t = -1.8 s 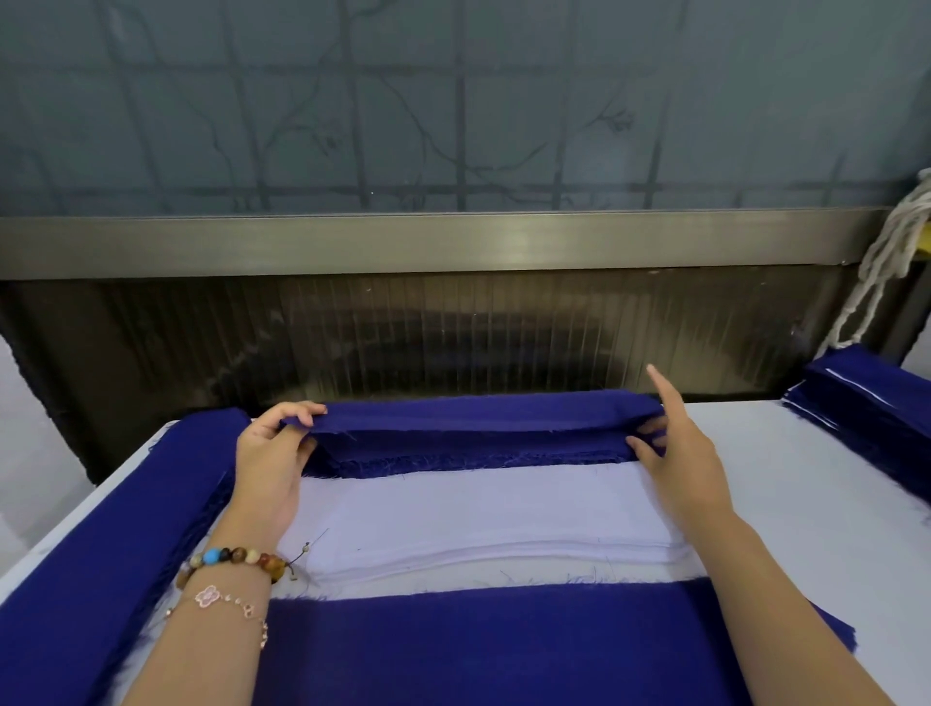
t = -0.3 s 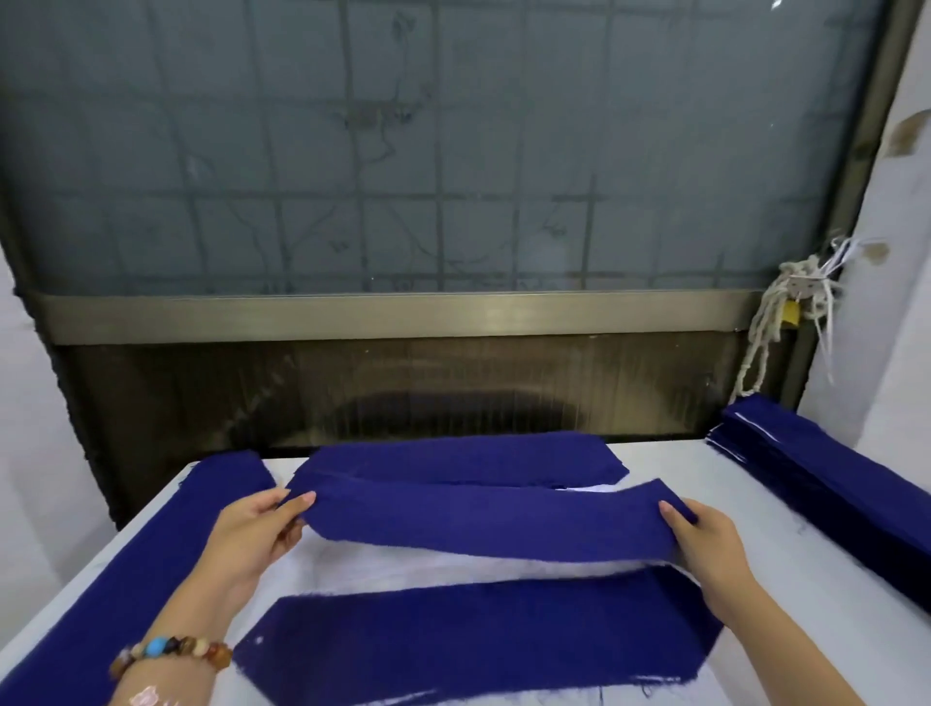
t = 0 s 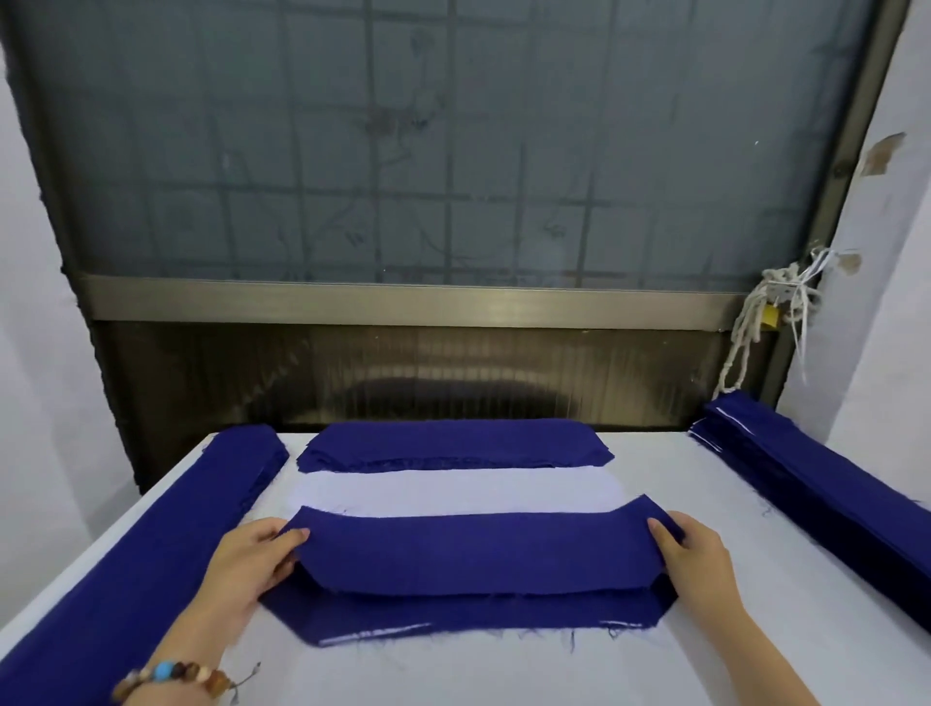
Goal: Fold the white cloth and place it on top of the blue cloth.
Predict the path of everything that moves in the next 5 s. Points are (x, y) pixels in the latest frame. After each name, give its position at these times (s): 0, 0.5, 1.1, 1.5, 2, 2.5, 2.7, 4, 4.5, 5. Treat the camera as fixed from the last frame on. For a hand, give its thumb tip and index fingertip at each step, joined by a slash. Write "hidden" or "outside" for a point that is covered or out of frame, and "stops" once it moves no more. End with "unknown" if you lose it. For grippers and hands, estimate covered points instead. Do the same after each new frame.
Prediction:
blue cloth strip: (480, 553) (476, 578) (475, 585) (474, 586) (474, 586) (478, 585) (477, 585) (474, 593) stops
left hand: (305, 535)/(300, 547) (306, 543)/(295, 558) (295, 550)/(307, 532) (290, 557)/(297, 544) (288, 566)/(298, 551) (346, 570)/(340, 574) (344, 566)/(337, 575) (343, 479)/(338, 463) (330, 494)/(353, 481) (329, 478)/(340, 473)
right hand: (653, 523)/(643, 532) (643, 534)/(647, 549) (657, 545)/(648, 524) (665, 558)/(638, 547) (670, 565)/(645, 550) (609, 558)/(607, 568) (611, 541)/(613, 562) (544, 485)/(540, 475) (542, 481)/(540, 450) (541, 480)/(539, 449)

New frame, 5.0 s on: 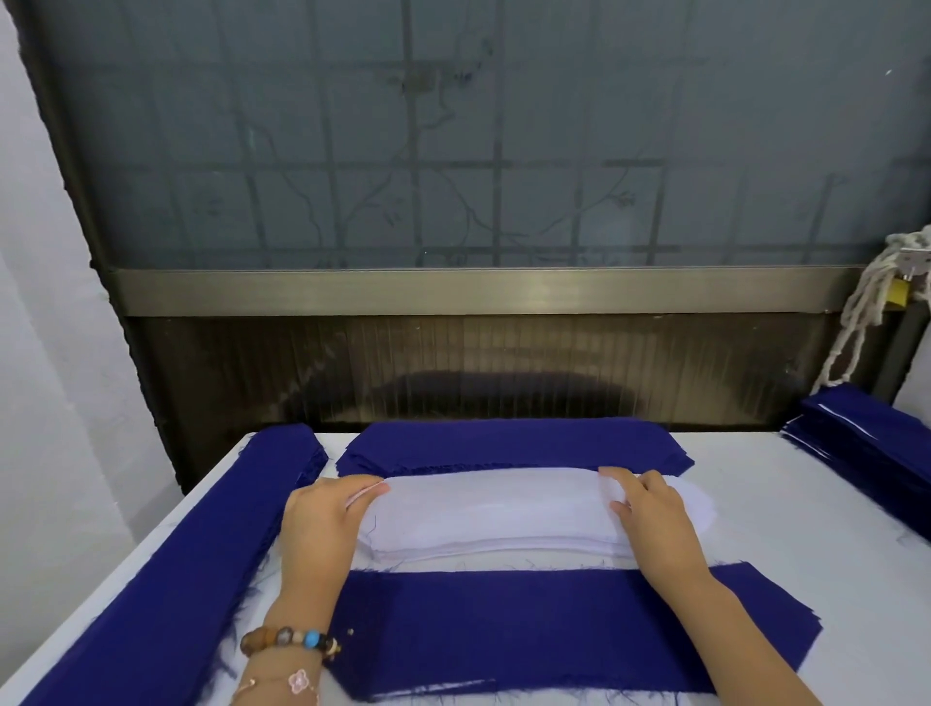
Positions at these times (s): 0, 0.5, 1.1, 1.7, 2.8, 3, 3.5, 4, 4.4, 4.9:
white cloth strip: (512, 504) (515, 509) (525, 492) (545, 556) (550, 617) (549, 616) (548, 616) (549, 617) (539, 625) (539, 625)
left hand: (372, 489)/(383, 483) (373, 504)/(385, 492) (358, 474)/(365, 488) (356, 540)/(348, 547) (365, 590)/(360, 579) (356, 591)/(355, 571) (323, 601)/(342, 561) (364, 604)/(387, 612) (409, 509)/(414, 498) (472, 496)/(466, 494)
right hand: (613, 492)/(608, 455) (646, 504)/(655, 498) (704, 467)/(711, 474) (746, 550)/(762, 548) (745, 594)/(761, 608) (757, 597)/(775, 616) (779, 610)/(764, 586) (711, 604)/(710, 607) (667, 513)/(660, 503) (538, 498)/(539, 486)

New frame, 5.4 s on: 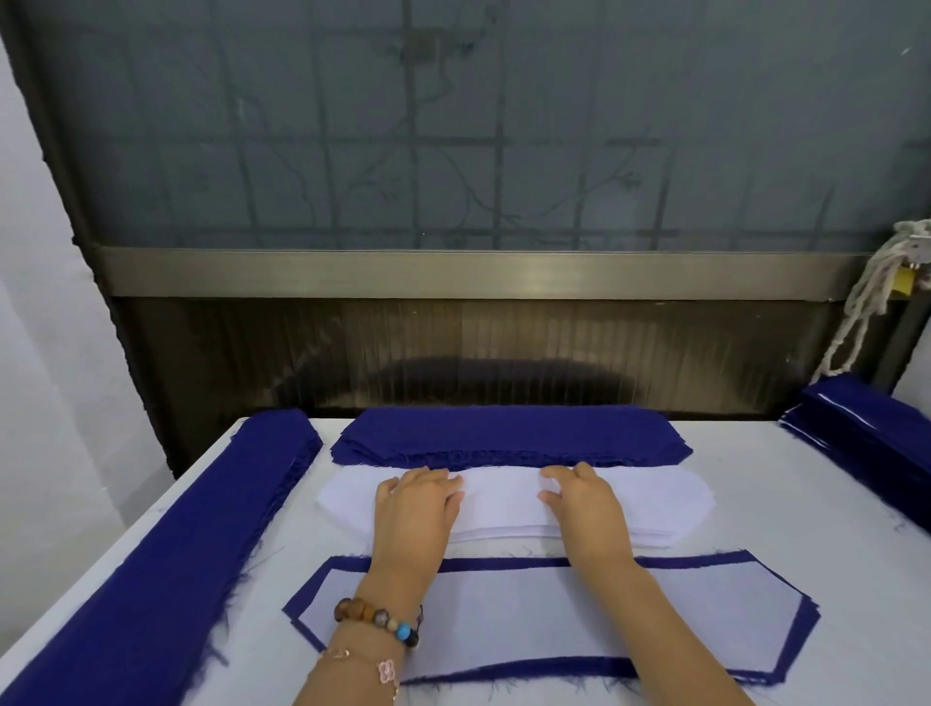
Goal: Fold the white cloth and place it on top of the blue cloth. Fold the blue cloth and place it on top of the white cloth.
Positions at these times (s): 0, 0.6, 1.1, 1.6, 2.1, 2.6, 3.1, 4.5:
white cloth strip: (509, 498) (505, 498) (507, 496) (506, 497) (507, 496) (516, 485) (544, 541) (548, 601)
left hand: (459, 480)/(462, 458) (464, 478)/(454, 483) (467, 476)/(463, 452) (433, 469)/(419, 465) (367, 468)/(347, 476) (347, 444)/(344, 449) (355, 520)/(337, 564) (334, 576)/(333, 556)
right hand: (546, 482)/(547, 451) (541, 481)/(544, 471) (540, 470)/(537, 462) (559, 471)/(564, 458) (641, 464)/(662, 474) (682, 454)/(688, 453) (748, 525)/(755, 524) (768, 577)/(776, 556)

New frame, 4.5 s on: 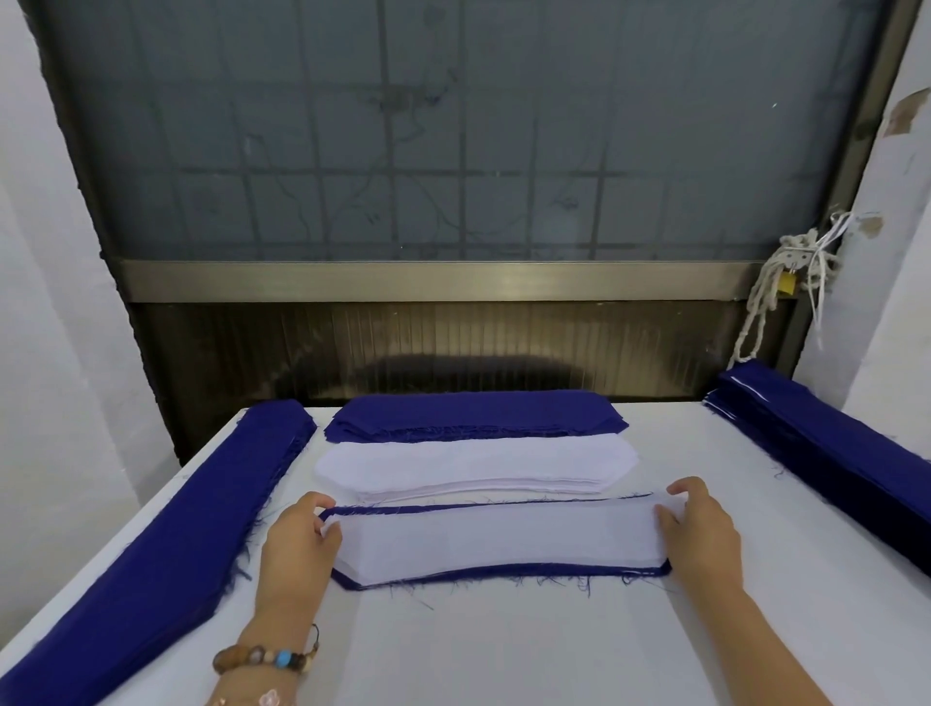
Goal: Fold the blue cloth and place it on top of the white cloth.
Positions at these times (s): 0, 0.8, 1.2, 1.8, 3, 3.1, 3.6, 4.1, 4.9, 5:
left hand: (331, 521)/(330, 506) (310, 529)/(339, 524) (383, 527)/(363, 533) (373, 472)/(367, 486) (426, 400)/(412, 387) (426, 401)/(416, 389) (415, 411)/(432, 403) (354, 411)/(372, 409) (366, 410)/(370, 403) (370, 399)/(369, 413)
right hand: (669, 510)/(676, 495) (684, 515)/(666, 510) (629, 519)/(626, 520) (618, 461)/(616, 479) (513, 401)/(516, 389) (514, 402)/(517, 397) (518, 403)/(515, 377) (528, 410)/(516, 374) (593, 402)/(609, 399) (593, 398)/(605, 400)

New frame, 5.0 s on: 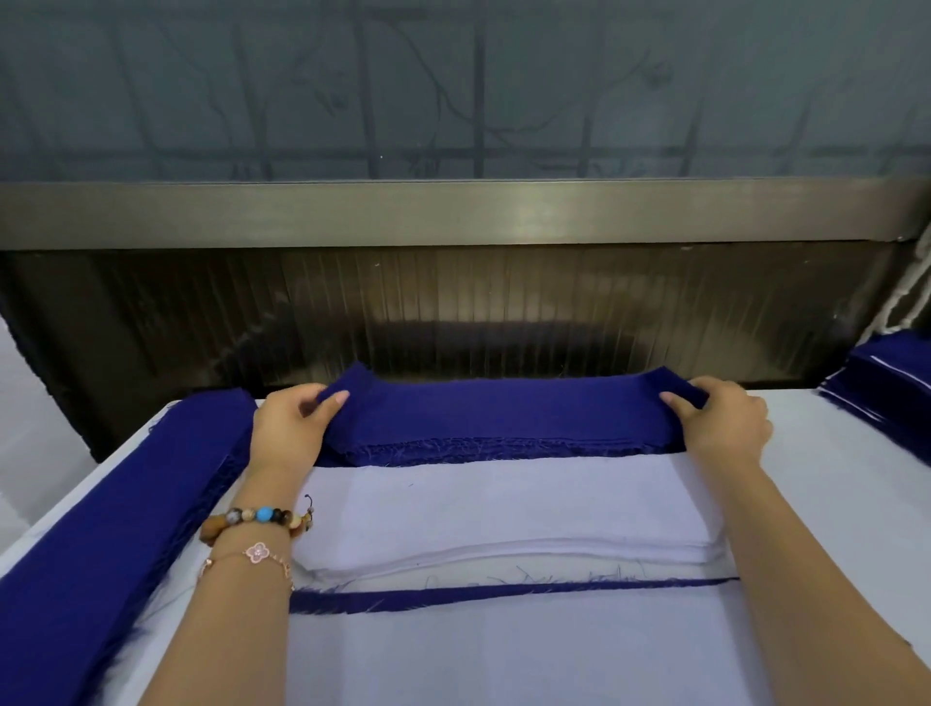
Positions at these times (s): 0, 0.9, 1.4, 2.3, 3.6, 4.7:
blue cloth strip: (503, 410) (565, 576) (563, 637) (547, 640) (543, 645) (539, 658)
left hand: (342, 394)/(340, 414) (276, 543)/(283, 583) (297, 582)/(271, 646) (261, 600)/(244, 624) (197, 629)/(221, 600) (360, 492)/(363, 483)
right hand: (671, 388)/(687, 391) (848, 562)/(844, 567) (832, 578)/(858, 618) (837, 578)/(847, 595) (878, 607)/(856, 593) (685, 456)/(682, 474)

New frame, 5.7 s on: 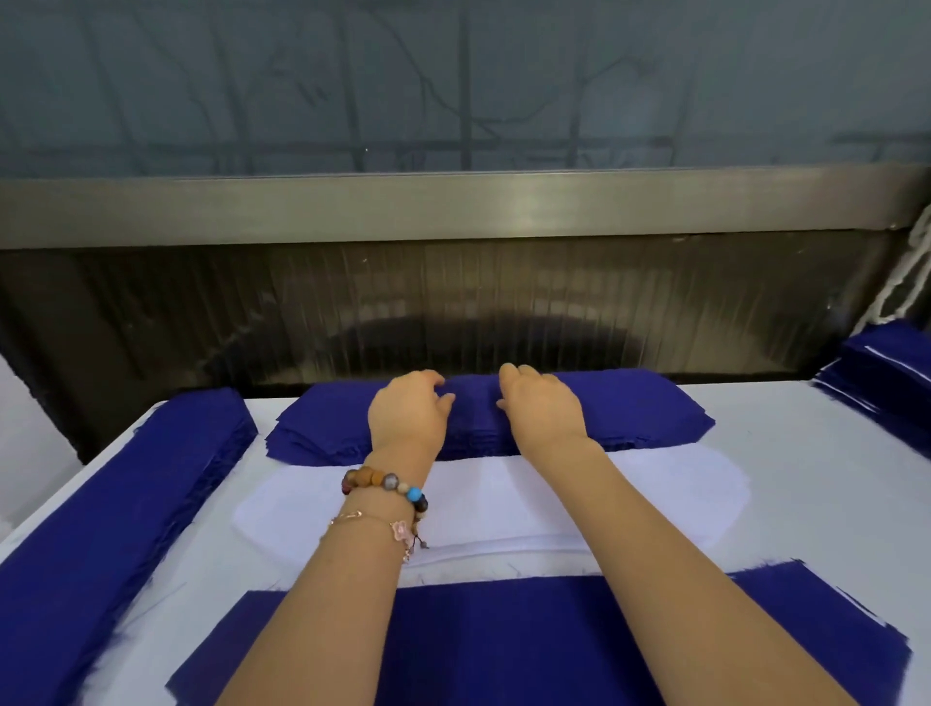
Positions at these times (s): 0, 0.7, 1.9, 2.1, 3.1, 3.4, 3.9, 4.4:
blue cloth strip: (484, 409) (484, 409) (486, 406) (485, 406) (479, 402) (480, 400) (485, 404) (504, 431)
left hand: (448, 382)/(438, 366) (461, 386)/(446, 387) (466, 390)/(455, 367) (466, 395)/(463, 377) (355, 403)/(334, 394) (343, 409)/(314, 401) (310, 369)/(300, 393) (288, 400)/(276, 423)
right hand: (502, 392)/(509, 376) (506, 386)/(516, 384) (494, 389)/(497, 378) (493, 395)/(499, 375) (569, 397)/(582, 379) (618, 384)/(642, 375) (644, 365)/(646, 378) (711, 408)/(724, 397)

